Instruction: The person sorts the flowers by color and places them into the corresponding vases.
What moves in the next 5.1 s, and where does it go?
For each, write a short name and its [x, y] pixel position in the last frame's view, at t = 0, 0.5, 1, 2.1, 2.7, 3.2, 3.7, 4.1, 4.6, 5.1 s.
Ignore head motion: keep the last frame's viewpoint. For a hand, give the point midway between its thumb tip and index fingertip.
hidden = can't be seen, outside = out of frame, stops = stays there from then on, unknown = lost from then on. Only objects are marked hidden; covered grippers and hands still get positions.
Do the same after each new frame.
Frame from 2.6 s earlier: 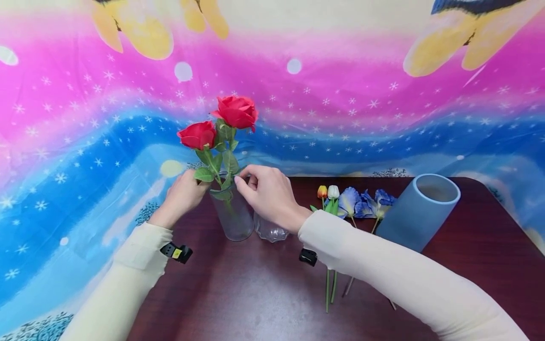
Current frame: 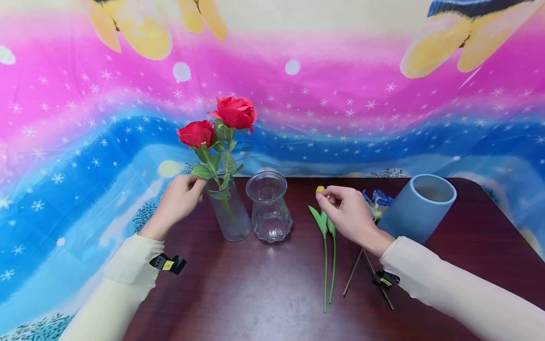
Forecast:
left hand: [207, 186] [212, 202] [246, 205] [255, 200] stops
right hand: [322, 200] [328, 205] [333, 211] [337, 217] [335, 219] [339, 233] [340, 245] [336, 247] [329, 252] [332, 252]

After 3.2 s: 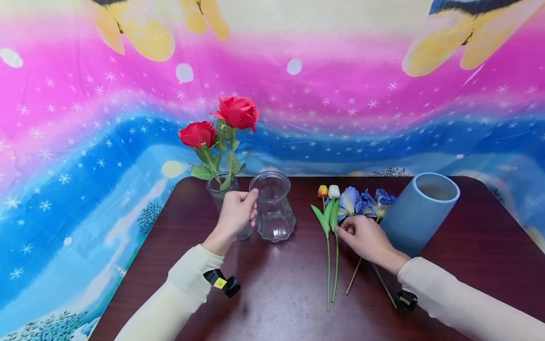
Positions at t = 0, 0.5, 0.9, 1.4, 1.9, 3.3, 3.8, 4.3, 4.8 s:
yellow-orange tulip: [327, 235] [327, 235] [327, 235] [327, 235] [328, 235] [330, 224] [335, 213] [340, 205] [352, 189]
right hand: [341, 232] [343, 244] [339, 246] [332, 251] [334, 251] [338, 240] [336, 228] [336, 216] [342, 200]

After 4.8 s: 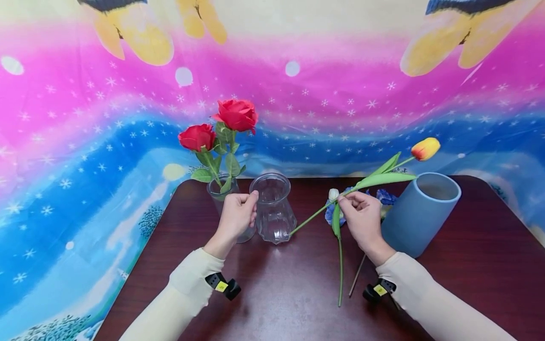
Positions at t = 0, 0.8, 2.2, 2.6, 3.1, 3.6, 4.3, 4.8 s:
yellow-orange tulip: [353, 189] [365, 167] [326, 159] [322, 156] [307, 160] [297, 163] [292, 163] [285, 170]
right hand: [343, 201] [348, 174] [308, 168] [305, 166] [292, 174] [284, 181] [282, 183] [280, 185]

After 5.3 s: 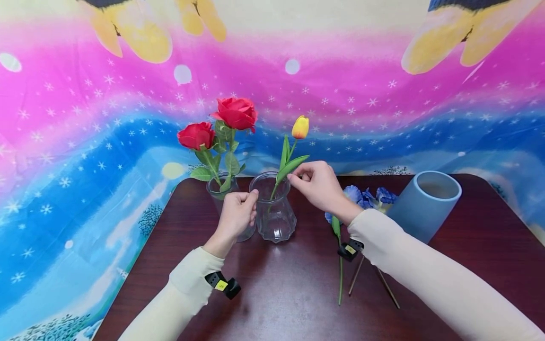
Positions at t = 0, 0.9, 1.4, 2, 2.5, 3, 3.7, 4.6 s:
white tulip: [339, 236] [339, 236] [339, 236] [341, 238] [339, 237] [335, 234] [328, 225] [335, 210]
right hand: [291, 179] [327, 223] [342, 249] [345, 250] [347, 248] [343, 247] [336, 239] [337, 225]

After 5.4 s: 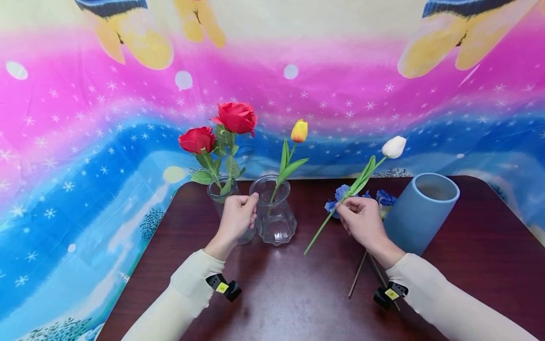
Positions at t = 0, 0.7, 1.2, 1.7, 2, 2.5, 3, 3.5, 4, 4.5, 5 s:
white tulip: [346, 197] [364, 186] [376, 176] [375, 166] [365, 164] [347, 162] [328, 167] [304, 171] [292, 175] [286, 176] [284, 182]
right hand: [340, 210] [349, 197] [355, 184] [351, 174] [342, 170] [324, 169] [308, 175] [291, 184] [285, 190] [278, 191] [279, 192]

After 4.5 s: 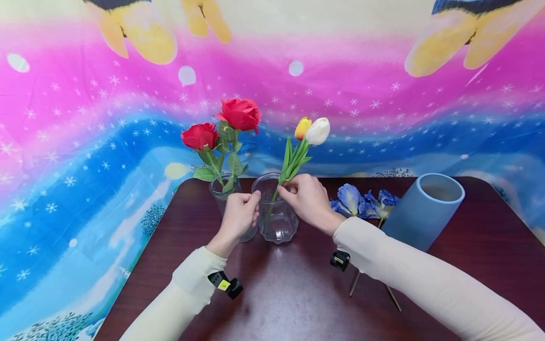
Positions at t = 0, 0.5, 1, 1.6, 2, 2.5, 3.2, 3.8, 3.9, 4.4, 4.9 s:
white tulip: [289, 174] [286, 180] [280, 185] [286, 190] stops
left hand: [260, 203] [260, 203] [260, 203] [260, 203] [260, 202] [260, 202] [269, 216] [287, 222] [291, 222] [308, 222] [317, 223]
right hand: [281, 189] [282, 191] [286, 191] [292, 196] [300, 200] [307, 204] [320, 208] [340, 200] [344, 197] [371, 176] [408, 160]

